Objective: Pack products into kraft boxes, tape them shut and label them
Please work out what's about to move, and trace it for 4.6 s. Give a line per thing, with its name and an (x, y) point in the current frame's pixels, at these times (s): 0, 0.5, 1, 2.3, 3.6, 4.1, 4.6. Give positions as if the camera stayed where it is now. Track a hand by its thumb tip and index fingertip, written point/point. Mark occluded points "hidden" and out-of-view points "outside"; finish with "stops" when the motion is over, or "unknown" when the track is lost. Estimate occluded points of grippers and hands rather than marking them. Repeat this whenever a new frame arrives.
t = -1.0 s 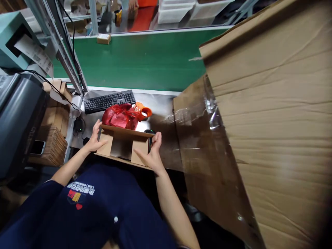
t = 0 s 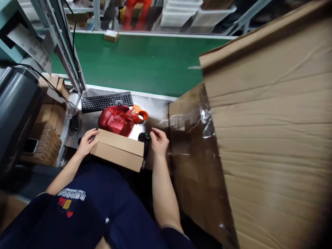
small kraft cardboard box: (118, 150) (122, 154) (112, 156) (116, 160) (121, 155) (104, 140) (104, 136)
orange tape dispenser: (139, 115) (144, 113) (117, 152) (119, 153) hidden (134, 170) (130, 163)
left hand: (99, 140)/(98, 133) (104, 139)/(106, 133) (106, 139)/(109, 132) (101, 137)/(100, 141) (102, 148)/(109, 133) (105, 165)/(115, 147) (111, 173)/(118, 161)
right hand: (148, 133)/(148, 129) (142, 119)/(143, 122) (119, 162)/(124, 163) (119, 159)/(125, 162) unknown

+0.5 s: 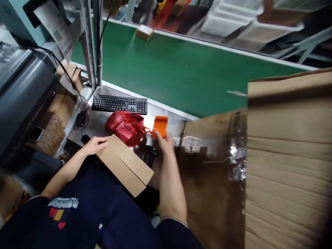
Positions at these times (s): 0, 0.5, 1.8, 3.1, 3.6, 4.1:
small kraft cardboard box: (125, 165) (114, 163) (116, 167) (123, 164) (109, 145) (110, 141)
orange tape dispenser: (160, 127) (121, 164) (123, 165) hidden (133, 183) (130, 174)
left hand: (109, 145)/(113, 138) (111, 144)/(116, 137) (105, 139)/(104, 143) (105, 153)/(116, 138) (104, 170)/(118, 154) (109, 181)/(119, 169)
right hand: (155, 132)/(155, 135) (121, 175)/(125, 176) (121, 170)/(126, 174) unknown

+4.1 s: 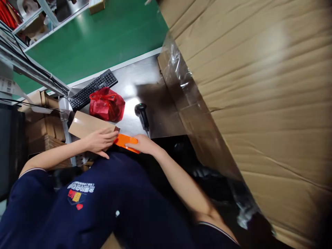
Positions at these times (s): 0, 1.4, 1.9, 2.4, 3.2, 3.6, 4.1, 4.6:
small kraft cardboard box: (92, 129) (96, 131) (106, 138) (89, 142) hidden hidden hidden hidden
orange tape dispenser: (128, 142) (155, 118) stops
product in red plastic bag: (107, 105) hidden (113, 121) (108, 137) (106, 130) (103, 125) (108, 124) (108, 135)
left hand: (109, 159)/(115, 145) (79, 153)/(86, 139) (95, 143)/(91, 132) (93, 155)/(88, 127) (83, 138)/(83, 119) (83, 139)/(80, 115) (92, 133)/(92, 120) (98, 145)/(98, 125)

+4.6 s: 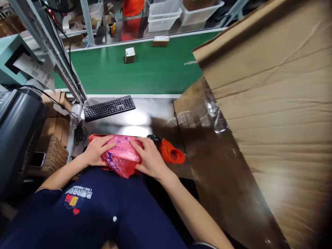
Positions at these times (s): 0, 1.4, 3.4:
product in red plastic bag: (118, 154) (121, 150) (136, 125)
left hand: (112, 164)/(116, 142) (104, 146)/(90, 131) (106, 116)/(109, 115)
right hand: (128, 160)/(129, 139) (136, 157)/(134, 138) unknown

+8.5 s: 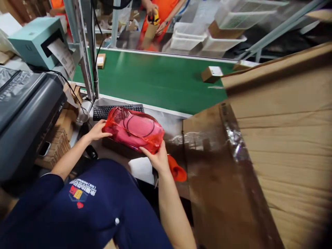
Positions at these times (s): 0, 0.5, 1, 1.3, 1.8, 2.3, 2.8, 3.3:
small kraft cardboard box: (120, 149) (120, 149) (124, 148) (126, 148) (125, 144) (125, 143) (118, 145) (124, 138)
left hand: (112, 135)/(113, 126) (107, 135)/(105, 127) (107, 132)/(104, 135) (106, 137)/(103, 138) (105, 134)/(105, 131) (107, 133)/(106, 133) (109, 136)/(107, 136) (105, 132)/(109, 133)
right hand: (140, 146)/(152, 134) (148, 157)/(156, 145) (149, 152)/(149, 150) (153, 149)/(151, 145) (152, 146)/(151, 148) (152, 143)/(154, 150) (139, 135)/(142, 123) (135, 137)/(134, 128)

